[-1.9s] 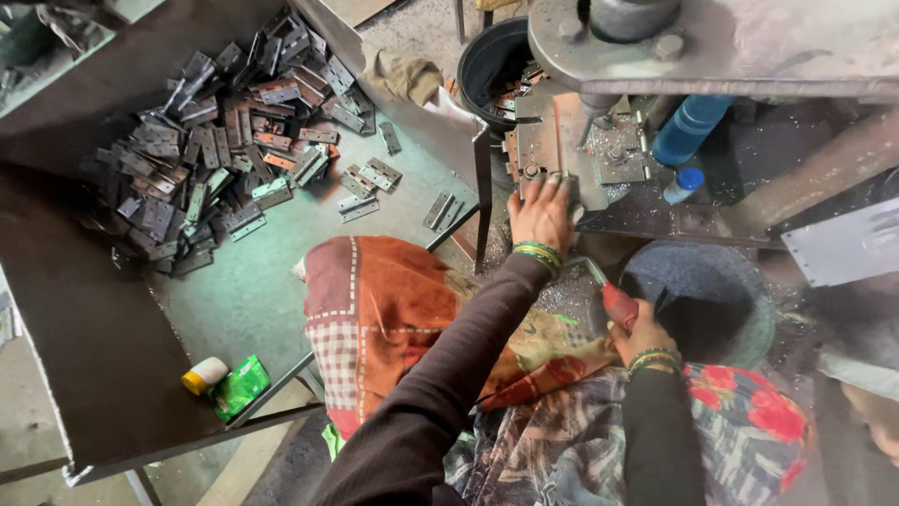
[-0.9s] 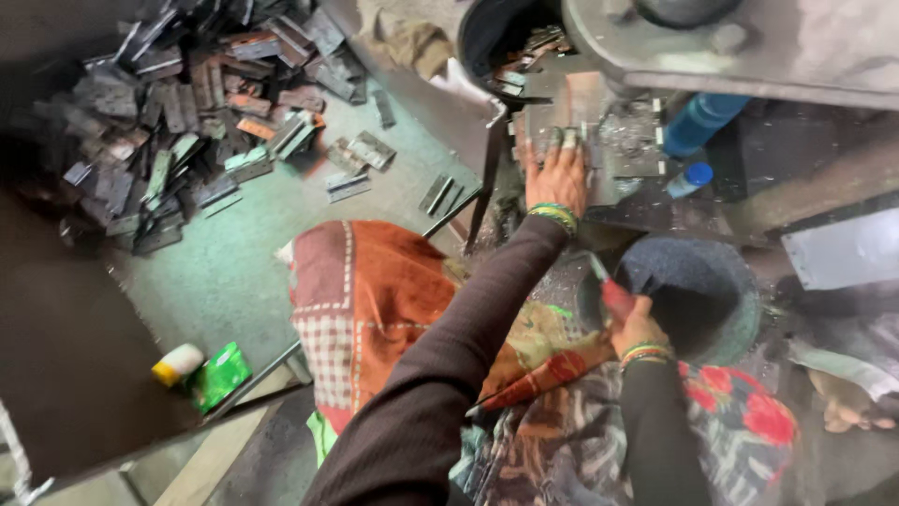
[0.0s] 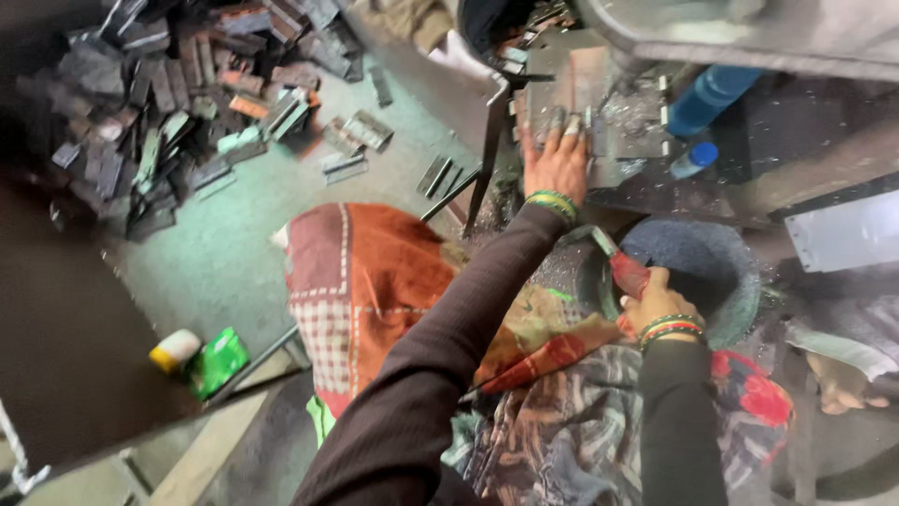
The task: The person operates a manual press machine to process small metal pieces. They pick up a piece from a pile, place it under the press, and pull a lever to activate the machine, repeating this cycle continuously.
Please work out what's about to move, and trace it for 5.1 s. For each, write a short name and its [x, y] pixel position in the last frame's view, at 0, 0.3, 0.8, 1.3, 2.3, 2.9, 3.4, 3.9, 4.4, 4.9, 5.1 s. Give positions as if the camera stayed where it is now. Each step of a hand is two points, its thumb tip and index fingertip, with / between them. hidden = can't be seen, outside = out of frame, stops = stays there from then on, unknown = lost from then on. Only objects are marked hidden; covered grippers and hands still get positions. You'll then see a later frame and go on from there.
red-handled press lever: [628, 274] [613, 277] [607, 288] [602, 279] [615, 283] [618, 285] [617, 283] [616, 280] [623, 271] [617, 284] [619, 279]
small metal hinge: [590, 134] [585, 134] [579, 119] [578, 88] hidden hidden hidden hidden hidden hidden hidden
left hand: [573, 158]/[578, 129] [573, 158]/[579, 124] [568, 136]/[571, 105] [568, 113]/[571, 80] [595, 169]/[601, 156] [610, 184]/[624, 141] [586, 173]/[604, 164] [612, 198]/[603, 150] [583, 170]/[577, 134] [573, 162]/[573, 132] [573, 160]/[572, 133]
right hand: [625, 315]/[655, 288] [597, 316]/[626, 283] [599, 304]/[625, 281] [595, 298]/[621, 276] [609, 306]/[636, 286] [610, 305]/[638, 285] [610, 305]/[637, 286] [609, 303]/[636, 285] [620, 297]/[651, 280] [611, 308]/[640, 284] [613, 308]/[643, 284]

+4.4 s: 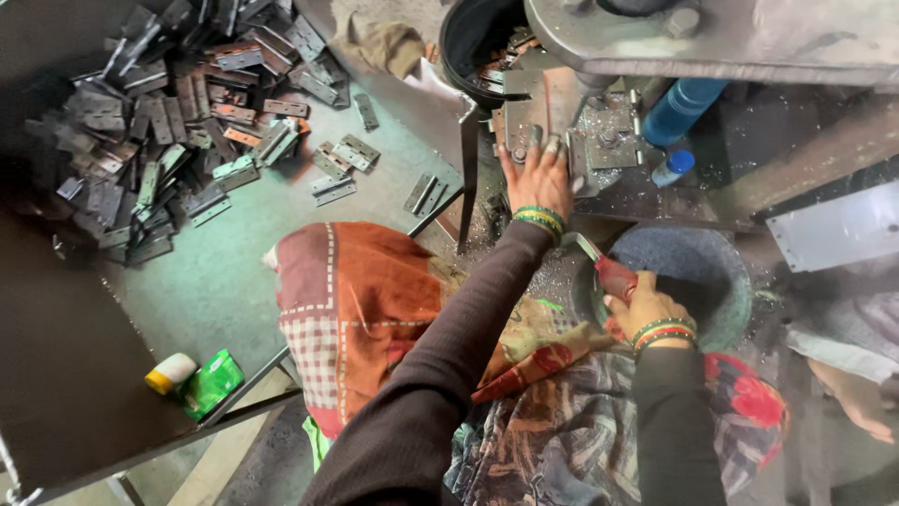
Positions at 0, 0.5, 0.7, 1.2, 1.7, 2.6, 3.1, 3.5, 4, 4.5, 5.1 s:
red-handled press lever: [614, 277] [610, 291] [611, 286] [612, 282] [609, 291] [598, 290] [609, 290] stops
dark metal hinge pair: [426, 195] [426, 195] [426, 195] [426, 195] [426, 195] [426, 195] [426, 195] [426, 195] [440, 185] [424, 197] [587, 176]
left hand: [567, 179]/[560, 145] [557, 171]/[556, 143] [557, 169]/[555, 144] [555, 172]/[555, 144] [555, 174]/[557, 141] [553, 141]/[555, 110] [567, 149]/[563, 122] [516, 218]/[529, 194] [425, 192]/[421, 172] [425, 203]/[407, 187] [564, 188]/[566, 149]
right hand: [612, 303]/[642, 285] [604, 315]/[632, 290] [606, 314]/[635, 290] [611, 319]/[641, 288] [607, 318]/[632, 290] [592, 305]/[617, 274] [607, 317]/[632, 284] stops

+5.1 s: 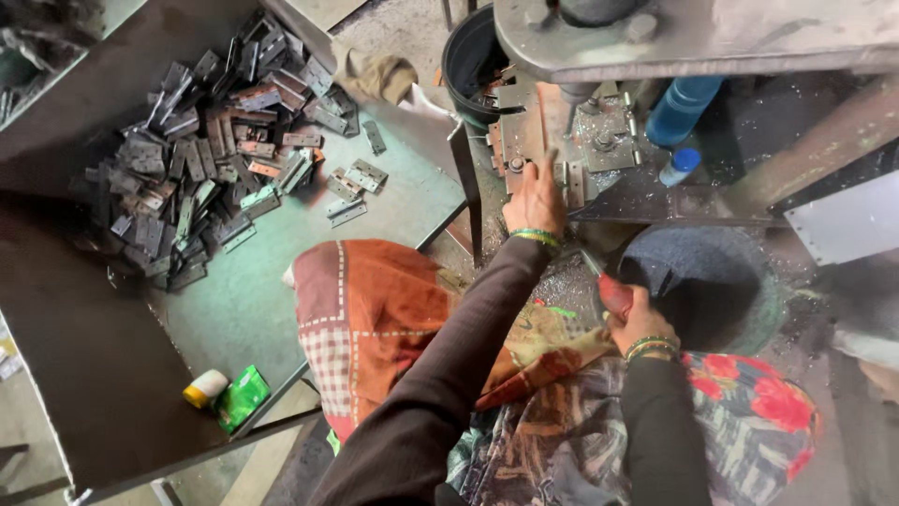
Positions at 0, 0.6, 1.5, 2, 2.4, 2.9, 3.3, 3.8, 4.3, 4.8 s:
dark metal hinge pair: [573, 184] [569, 167] [561, 159] [559, 143] [562, 131] [562, 130] [560, 114] [561, 127] hidden hidden
left hand: [552, 196]/[550, 160] [559, 195]/[549, 153] [553, 179]/[545, 143] [539, 162]/[544, 133] [545, 157]/[549, 125] [543, 153]/[550, 128] [543, 159]/[550, 130] [547, 157]/[556, 124] [577, 218]/[548, 172] [551, 204]/[558, 187]
right hand: [608, 316]/[632, 288] [614, 307]/[644, 290] [599, 325]/[626, 291] [612, 323]/[636, 291] [626, 323]/[648, 296] [618, 325]/[640, 296] [612, 325]/[634, 292] [608, 322]/[635, 289] [619, 322]/[645, 294] [618, 323]/[642, 298]

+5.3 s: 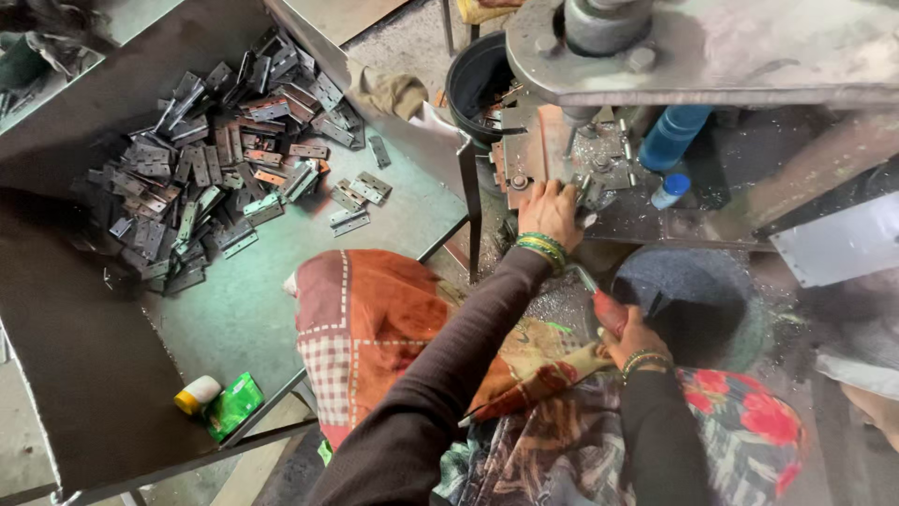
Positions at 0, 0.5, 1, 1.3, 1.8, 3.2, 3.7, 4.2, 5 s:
left hand: [571, 225]/[570, 196] [551, 199]/[544, 181] [550, 196]/[547, 174] [544, 199]/[552, 174] [547, 199]/[555, 175] [542, 189]/[549, 168] [540, 171]/[546, 149] [551, 171]/[538, 140] [392, 205]/[385, 201]

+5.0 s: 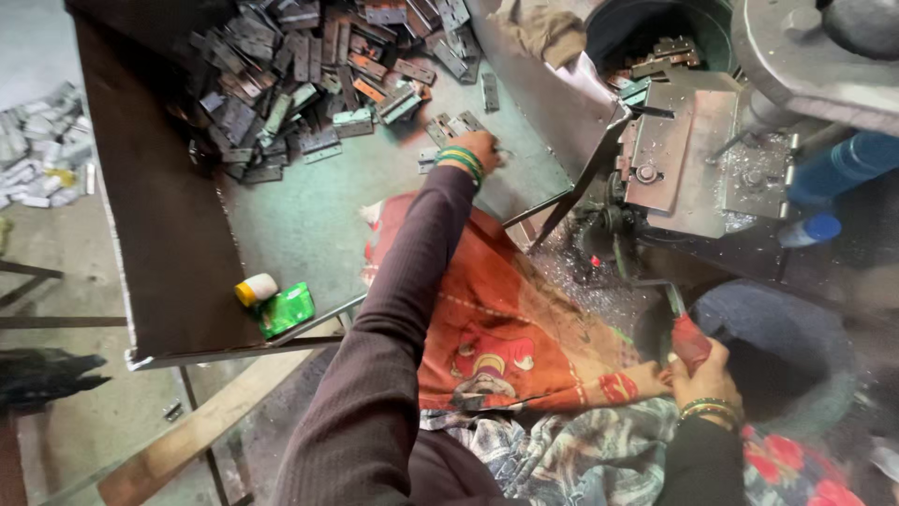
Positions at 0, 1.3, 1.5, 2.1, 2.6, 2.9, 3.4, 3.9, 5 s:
red-handled press lever: [690, 342] [699, 342] [698, 340] [700, 343] [703, 344] [704, 344] [701, 346] [697, 348] [709, 332]
grey metal hinge pair: [475, 129] [515, 166] [524, 182] [523, 183] [531, 179] [526, 182] [578, 208] [761, 204] [724, 184]
left hand: [504, 159]/[495, 152] [512, 175]/[510, 146] [519, 181]/[512, 156] [528, 205]/[518, 167] [532, 201]/[523, 166] [535, 184]/[514, 158] [569, 214]/[568, 188] [723, 217]/[756, 201] [704, 201]/[698, 168]
right hand: [673, 359]/[713, 342] [680, 355]/[721, 340] [680, 358]/[722, 343] [683, 359]/[721, 344] [685, 362]/[724, 348] [686, 362]/[726, 348] [687, 365]/[723, 349] [684, 367]/[728, 350] [691, 367]/[734, 352]

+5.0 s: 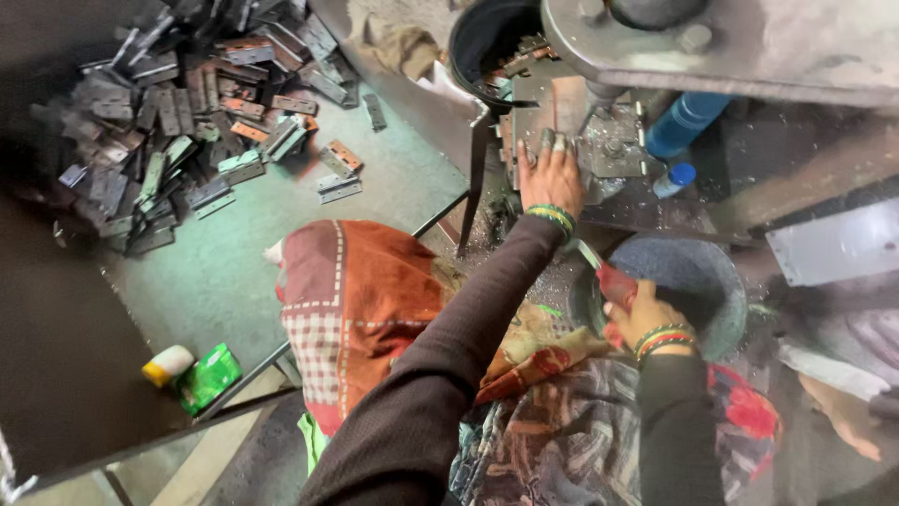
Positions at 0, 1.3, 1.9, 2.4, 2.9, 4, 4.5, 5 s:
grey metal hinge pair: [577, 155] [584, 154] [571, 148] [574, 129] [583, 119] hidden hidden hidden
left hand: [574, 172]/[562, 144] [564, 178]/[568, 141] [557, 166]/[558, 141] [551, 151]/[561, 123] [584, 145]/[578, 107] [590, 203]/[587, 178] [573, 177]/[567, 142] [570, 173]/[569, 146]

